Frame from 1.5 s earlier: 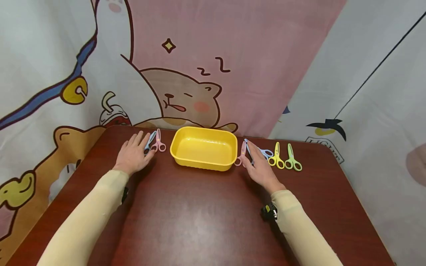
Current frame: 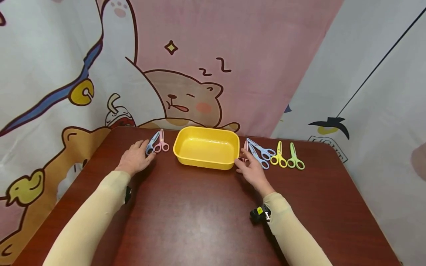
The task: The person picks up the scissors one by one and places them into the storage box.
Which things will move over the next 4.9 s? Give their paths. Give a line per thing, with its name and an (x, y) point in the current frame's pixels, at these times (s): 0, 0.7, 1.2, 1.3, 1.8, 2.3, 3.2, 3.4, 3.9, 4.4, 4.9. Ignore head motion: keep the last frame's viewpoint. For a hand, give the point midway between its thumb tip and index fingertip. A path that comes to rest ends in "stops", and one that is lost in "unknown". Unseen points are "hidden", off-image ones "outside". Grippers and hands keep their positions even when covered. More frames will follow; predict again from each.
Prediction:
light blue scissors: (152, 143) (152, 143) (152, 143) (152, 143) (152, 142) (151, 143) (150, 140) (151, 139) (156, 138) (165, 137) (172, 136)
left hand: (154, 146) (154, 148) (154, 148) (154, 148) (154, 148) (152, 148) (150, 147) (151, 146) (156, 146) (164, 144) (170, 143)

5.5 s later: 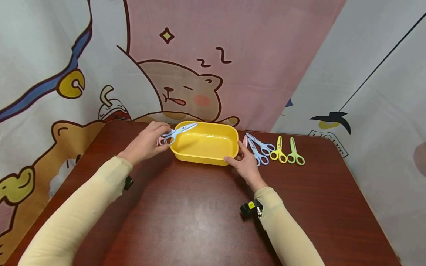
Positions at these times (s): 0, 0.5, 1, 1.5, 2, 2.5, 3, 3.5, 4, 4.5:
light blue scissors: (177, 132) (183, 133) (188, 136) (192, 138) (193, 145) (194, 149) (194, 153) stops
left hand: (175, 139) (180, 139) (184, 141) (188, 143) (190, 146) (191, 149) (191, 148) (187, 140) (183, 137) (179, 135)

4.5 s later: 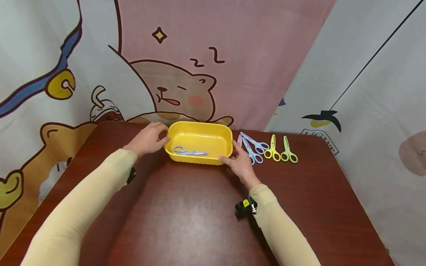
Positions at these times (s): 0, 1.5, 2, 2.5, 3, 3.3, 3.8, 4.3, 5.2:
left hand: (173, 135) (159, 140) (160, 141) (160, 143) (158, 143) (156, 145) (154, 143) (154, 141) (157, 136)

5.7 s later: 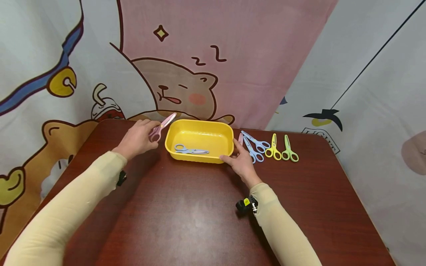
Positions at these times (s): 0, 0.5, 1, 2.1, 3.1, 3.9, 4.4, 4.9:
pink scissors: (161, 127) (167, 127) (173, 128) (185, 134) (191, 137) (190, 143) stops
left hand: (163, 134) (168, 133) (175, 133) (188, 138) (192, 139) (191, 144) (190, 144) (188, 139)

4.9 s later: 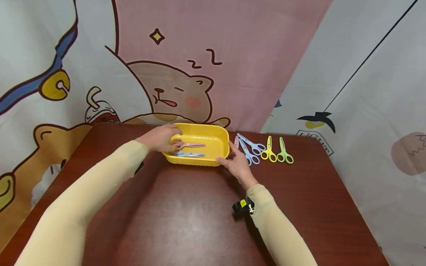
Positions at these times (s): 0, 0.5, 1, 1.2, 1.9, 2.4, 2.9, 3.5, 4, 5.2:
left hand: (184, 142) (179, 140) (173, 142) (172, 143) (174, 145) stops
right hand: (228, 150) (228, 149) (228, 150) (228, 149) (228, 150) (228, 150) (228, 149) (228, 149) (228, 150) (237, 153)

